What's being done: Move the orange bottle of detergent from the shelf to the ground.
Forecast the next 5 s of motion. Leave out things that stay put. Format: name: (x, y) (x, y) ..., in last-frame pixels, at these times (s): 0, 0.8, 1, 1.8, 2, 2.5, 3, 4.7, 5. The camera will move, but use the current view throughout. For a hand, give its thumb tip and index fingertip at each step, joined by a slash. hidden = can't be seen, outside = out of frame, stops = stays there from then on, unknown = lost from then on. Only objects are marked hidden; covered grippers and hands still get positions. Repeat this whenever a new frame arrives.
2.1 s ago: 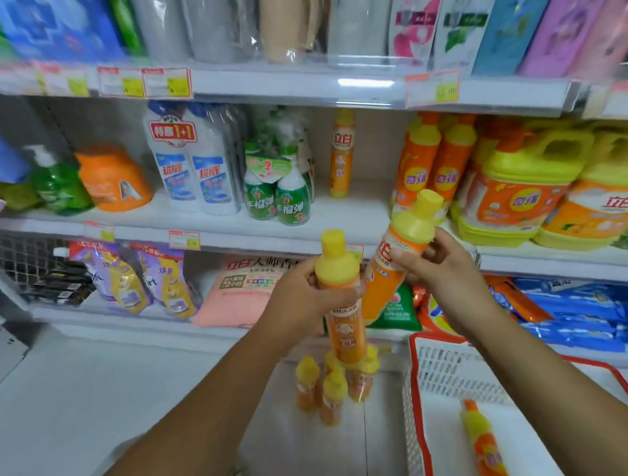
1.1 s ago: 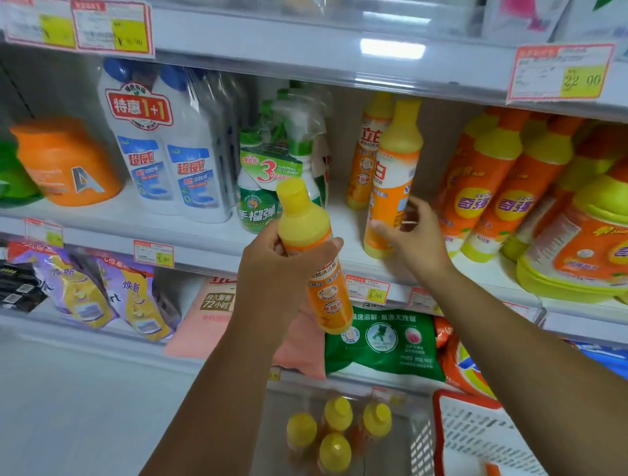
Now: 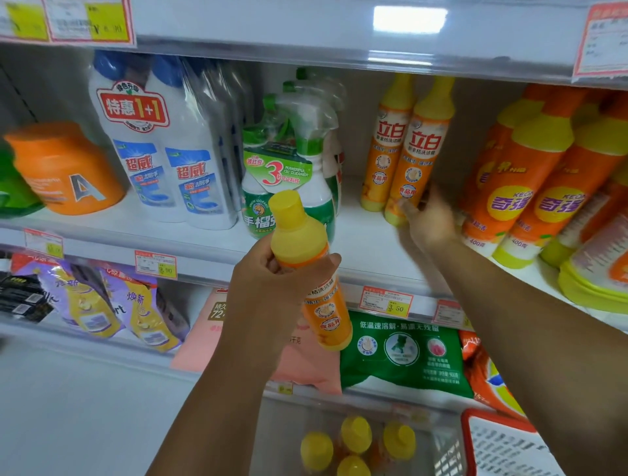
orange detergent bottle with yellow cap: (420, 155) (422, 147) (412, 138) stops
orange detergent bottle with yellow cap: (311, 273) (321, 283) (324, 286) (398, 186) (428, 179) (444, 166) (449, 154) (450, 145) (448, 145)
left hand: (331, 257)/(315, 236) (347, 273)/(314, 232) (343, 268)/(315, 229) (349, 287)/(335, 252) (348, 290)/(338, 261) (346, 289)/(337, 265) stops
right hand: (399, 197)/(414, 184) (395, 203)/(407, 180) (324, 321)/(339, 255) (376, 228)/(394, 190) (397, 219)/(429, 191) (414, 211)/(446, 192) (421, 200)/(455, 181) (423, 194)/(452, 182) (411, 200)/(435, 195)

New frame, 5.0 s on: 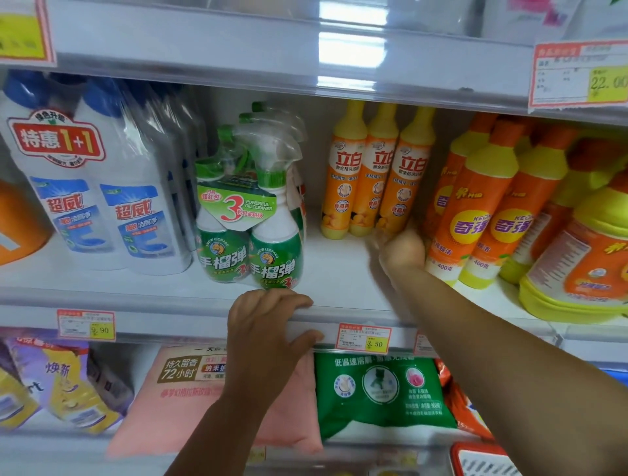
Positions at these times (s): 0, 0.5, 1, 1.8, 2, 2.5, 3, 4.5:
orange detergent bottle with yellow cap: outside outside outside (510, 462) (520, 296) (388, 213) (369, 205) (342, 189)
orange detergent bottle with yellow cap: outside outside outside outside (322, 385) (276, 278) (289, 281) (395, 205)
left hand: (320, 329)/(309, 305) outside outside outside/(317, 417) (351, 367)/(308, 301) (294, 240)/(273, 207) (307, 246)/(288, 216) (333, 322)/(322, 288)
right hand: (376, 228)/(398, 222) outside outside (500, 409)/(525, 378) (527, 256)/(564, 226) (380, 170)/(400, 150) (347, 237)/(379, 196) (357, 245)/(388, 217)

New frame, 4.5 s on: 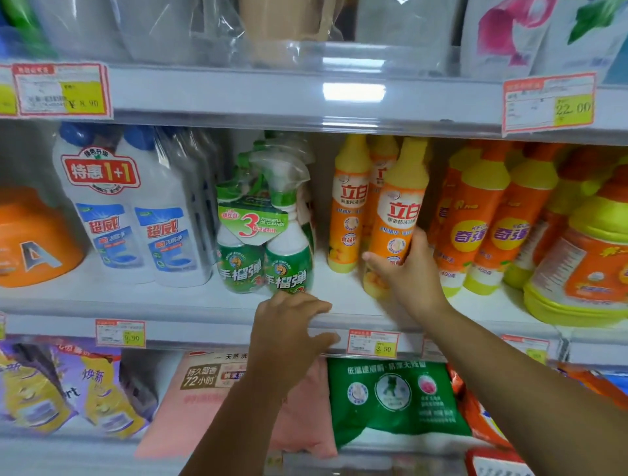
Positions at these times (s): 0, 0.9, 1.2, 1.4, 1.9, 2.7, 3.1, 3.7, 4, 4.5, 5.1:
orange detergent bottle with yellow cap: (396, 218) (385, 202) (384, 208) stops
orange detergent bottle with yellow cap: outside outside outside outside outside (473, 400) (445, 242) (426, 229) (423, 222) (419, 215) (422, 210)
orange detergent bottle with yellow cap: outside outside outside outside outside (380, 415) (320, 294) (329, 284) (327, 284) (324, 280) (341, 274)
left hand: (342, 328)/(331, 296) (340, 328)/(331, 303) (331, 389)/(335, 362) outside/(322, 453) outside (413, 434)/(389, 350) (345, 294)/(320, 248) (350, 282)/(327, 242) (348, 281)/(325, 242) (347, 281)/(324, 239) (361, 274)/(340, 237)
right hand: (363, 255)/(391, 228) (365, 250)/(390, 222) (423, 335)/(433, 312) outside/(422, 445) outside (450, 404)/(477, 347) (430, 247)/(459, 206) (399, 272)/(439, 227) (403, 262)/(435, 230) (404, 248)/(430, 225) (358, 310)/(350, 262)

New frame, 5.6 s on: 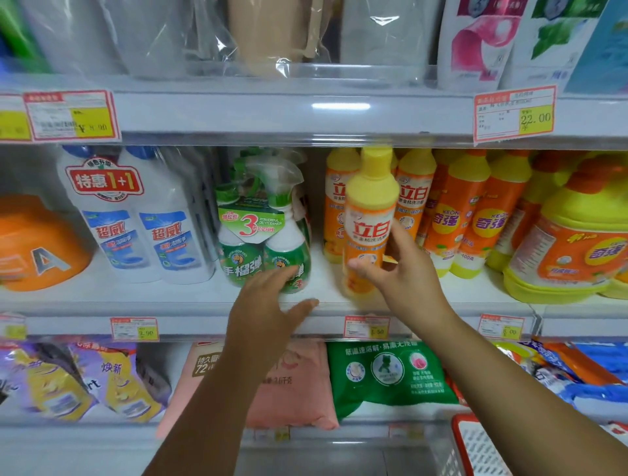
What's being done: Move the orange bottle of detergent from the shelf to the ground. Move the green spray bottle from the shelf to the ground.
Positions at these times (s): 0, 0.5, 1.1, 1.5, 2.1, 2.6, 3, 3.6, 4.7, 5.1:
green spray bottle twin pack: (259, 226) (259, 226) (259, 226) (259, 226) (259, 226) (261, 227) (219, 277) (164, 442) (213, 415) (175, 449)
left hand: (315, 298)/(299, 263) (311, 321)/(299, 296) (331, 318)/(321, 301) (325, 315)/(319, 297) (298, 333)/(286, 306) (236, 323)/(234, 301) (182, 392)/(141, 321) outside/(122, 441) outside/(165, 400) outside/(138, 437)
right hand: (349, 263)/(362, 218) (349, 254)/(375, 222) (429, 241)/(463, 237) (431, 245)/(458, 245) (376, 272)/(385, 249) (249, 264)/(283, 226) (218, 335)/(244, 264) (219, 429)/(309, 269) (261, 425)/(264, 327) (257, 436)/(273, 312)

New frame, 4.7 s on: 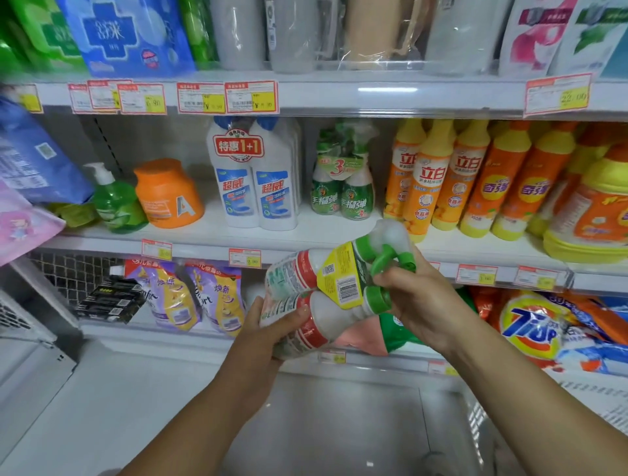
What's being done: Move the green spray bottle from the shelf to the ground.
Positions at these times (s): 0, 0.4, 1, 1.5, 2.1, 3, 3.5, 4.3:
green spray bottle twin pack: (334, 285) (317, 296) (319, 309) (323, 303) (324, 311) (331, 346) (336, 329) (336, 369)
left hand: (312, 316)/(289, 287) (299, 341)/(280, 301) (298, 313)/(278, 292) (313, 366)/(278, 295) (300, 362)/(275, 307) (309, 332)/(292, 312) (326, 386)/(317, 318) (285, 406)/(274, 368)
right hand: (368, 286)/(363, 239) (363, 295)/(373, 225) (369, 272)/(375, 230) (380, 295)/(379, 263) (379, 267)/(375, 237) (355, 318)/(352, 276) (332, 303)/(345, 279) (330, 361)/(350, 345)

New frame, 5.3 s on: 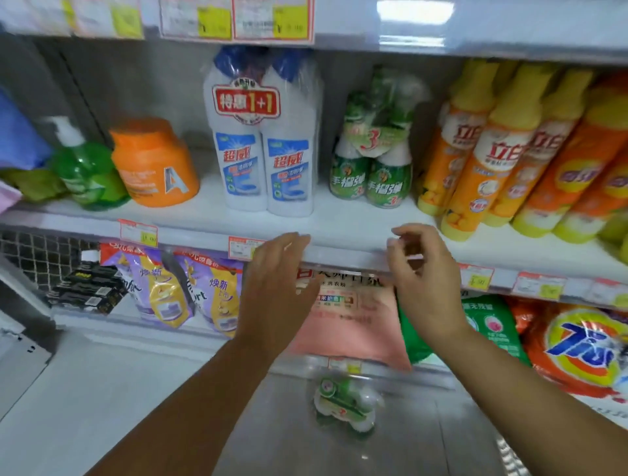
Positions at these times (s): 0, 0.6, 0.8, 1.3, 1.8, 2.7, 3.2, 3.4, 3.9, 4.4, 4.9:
green spray bottle twin pack: (373, 145) (366, 145) (359, 150) (408, 244) (412, 317) (362, 327) (351, 318) (360, 318) (371, 340) (356, 382) (335, 427)
left hand: (316, 276)/(304, 237) (321, 261)/(310, 228) (325, 253)/(305, 213) (395, 328)/(348, 254) (369, 395)/(360, 316) (328, 420)/(295, 304) (319, 404)/(267, 270) (325, 396)/(300, 295) (329, 397)/(307, 319) (325, 427)/(314, 359) (291, 316)/(293, 268)
right hand: (390, 243)/(391, 234) (359, 185)/(400, 164) (353, 187)/(391, 165) (428, 315)/(435, 238) (477, 250)/(493, 198) (446, 306)/(423, 262) (461, 326)/(423, 237) (459, 276)/(432, 221) (466, 287)/(438, 243) (394, 332)/(402, 306) (339, 419)/(354, 401)

